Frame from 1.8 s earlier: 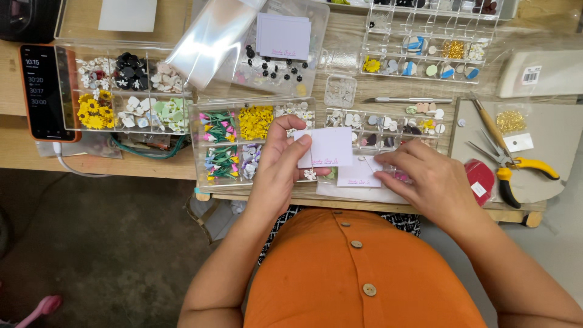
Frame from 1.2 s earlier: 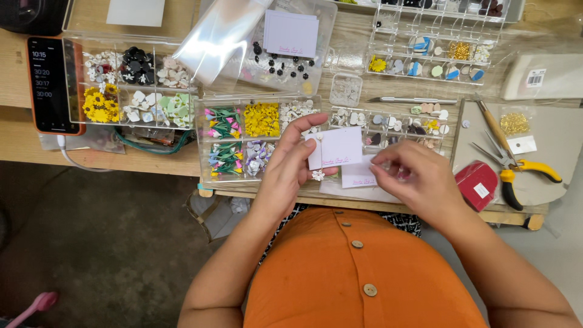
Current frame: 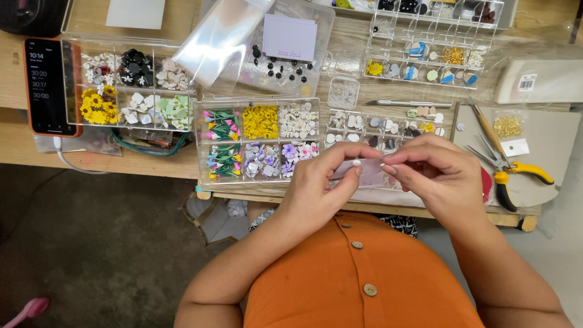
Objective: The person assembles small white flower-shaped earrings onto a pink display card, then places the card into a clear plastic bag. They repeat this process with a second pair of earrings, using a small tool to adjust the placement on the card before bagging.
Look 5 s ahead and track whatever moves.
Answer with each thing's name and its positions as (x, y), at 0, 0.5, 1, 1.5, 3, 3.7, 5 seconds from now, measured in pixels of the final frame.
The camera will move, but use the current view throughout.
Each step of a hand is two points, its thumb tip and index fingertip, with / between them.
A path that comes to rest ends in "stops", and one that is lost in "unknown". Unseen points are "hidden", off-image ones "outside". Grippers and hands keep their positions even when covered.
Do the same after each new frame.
pink earring display card: (359, 171) (351, 152) (347, 148) (341, 149) (305, 128) (304, 125) (368, 183)
white flower dangle earring: (383, 164) (373, 152) (377, 156) (354, 152) (320, 125) hidden (384, 191)
left hand: (357, 170)/(376, 153) (348, 155)/(351, 129) (343, 151)/(344, 126) (349, 150)/(343, 130) (321, 128)/(317, 118) (324, 127)/(321, 124) (383, 191)/(382, 183)
right hand: (386, 169)/(388, 161) (377, 183)/(378, 152) (388, 177)/(394, 177) (388, 168)/(388, 167) (336, 90)/(339, 90) (353, 105)/(350, 103) (393, 178)/(393, 176)

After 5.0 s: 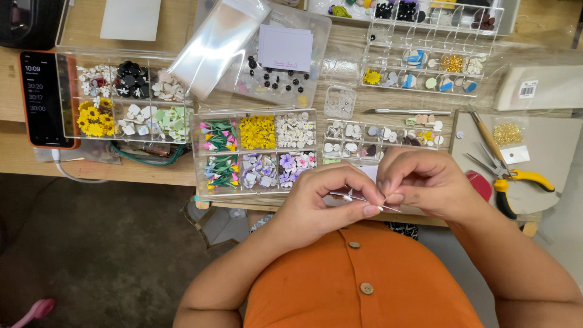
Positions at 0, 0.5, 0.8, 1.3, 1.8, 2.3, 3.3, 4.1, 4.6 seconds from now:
pink earring display card: (363, 201) (369, 205) (368, 204) (370, 205) (374, 201) (406, 177) (449, 206) (427, 175) (425, 167)
white flower dangle earring: (379, 208) (384, 213) (381, 210) (380, 210) (386, 205) (423, 174) (465, 210) (432, 184) (435, 178)
left hand: (377, 210)/(377, 201) (383, 214)/(381, 204) (381, 212)/(379, 200) (379, 210)/(376, 197) (385, 206)/(381, 192) (426, 181)/(422, 160) (433, 205)/(459, 194) (403, 183)/(419, 165) (408, 184)/(424, 175)
right hand: (388, 194)/(389, 192) (390, 207)/(392, 204) (387, 207)/(387, 206) (392, 205)/(388, 206) (396, 202)/(391, 200) (431, 179)/(434, 168) (473, 208)/(485, 206) (454, 176)/(462, 173) (452, 167)/(459, 164)

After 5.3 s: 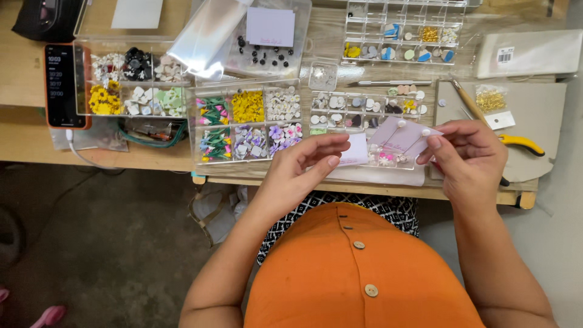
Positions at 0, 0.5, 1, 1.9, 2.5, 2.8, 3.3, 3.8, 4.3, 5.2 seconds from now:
pink earring display card: (404, 138) (346, 146) (294, 93) (266, 81) (287, 113) (295, 126) (333, 123) (423, 122) (468, 102) (441, 130)
white flower dangle earring: (413, 146) (356, 148) (308, 91) (279, 75) hidden hidden hidden (451, 110) (481, 109) (459, 131)
clear plastic bag: hidden hidden hidden (197, 1) (221, 67) (281, 90) (323, 108) (378, 97) (393, 103) (355, 139)
left hand: (337, 161)/(346, 138) (295, 153)/(304, 139) (211, 70)/(210, 60) (197, 43)/(188, 27) (221, 76)/(225, 64) (256, 107)/(263, 100) (304, 117)/(307, 107) (351, 104)/(351, 111) (381, 115)/(370, 120) (375, 113)/(365, 111)
right hand: (431, 136)/(440, 134) (370, 143)/(377, 135) (315, 88)/(320, 82) (285, 77)/(287, 67) (310, 101)/(311, 92) (318, 114)/(315, 106) (347, 119)/(348, 110) (457, 106)/(457, 103) (497, 95)/(500, 97) (471, 119)/(471, 118)

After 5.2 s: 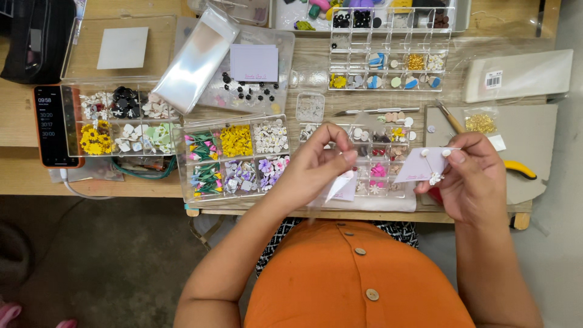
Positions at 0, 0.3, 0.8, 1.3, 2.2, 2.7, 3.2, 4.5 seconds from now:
pink earring display card: (424, 164) (436, 146) (429, 143) (423, 139) (389, 169) (377, 163) (379, 158) (374, 157)
white flower dangle earring: (442, 165) (451, 151) (443, 147) (438, 143) (404, 165) (394, 162) (394, 158) (396, 152)
clear plastic bag: (335, 182) (350, 174) (357, 165) (365, 153) (362, 179) (365, 163) (365, 160) (366, 158)
left hand: (354, 156)/(345, 154) (364, 175)/(361, 137) (358, 157)/(363, 153) (357, 166)/(357, 167) (362, 182)/(353, 184) (360, 170)/(362, 148) (360, 176)/(367, 127) (363, 181)/(364, 124)
right hand: (453, 155)/(454, 152) (460, 141)/(465, 138) (448, 143)/(454, 139) (438, 146)/(442, 135) (408, 168)/(409, 161) (397, 165)/(397, 157) (398, 158)/(399, 152) (394, 166)/(397, 149)

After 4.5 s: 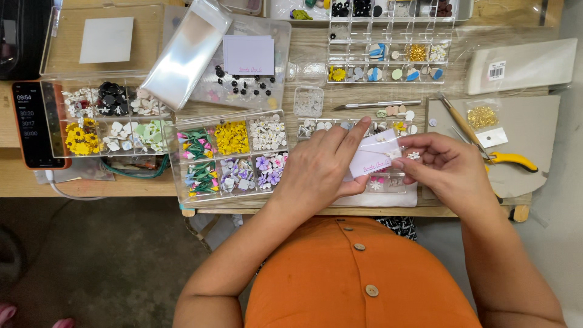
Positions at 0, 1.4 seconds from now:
white flower dangle earring: (398, 149) (385, 148)

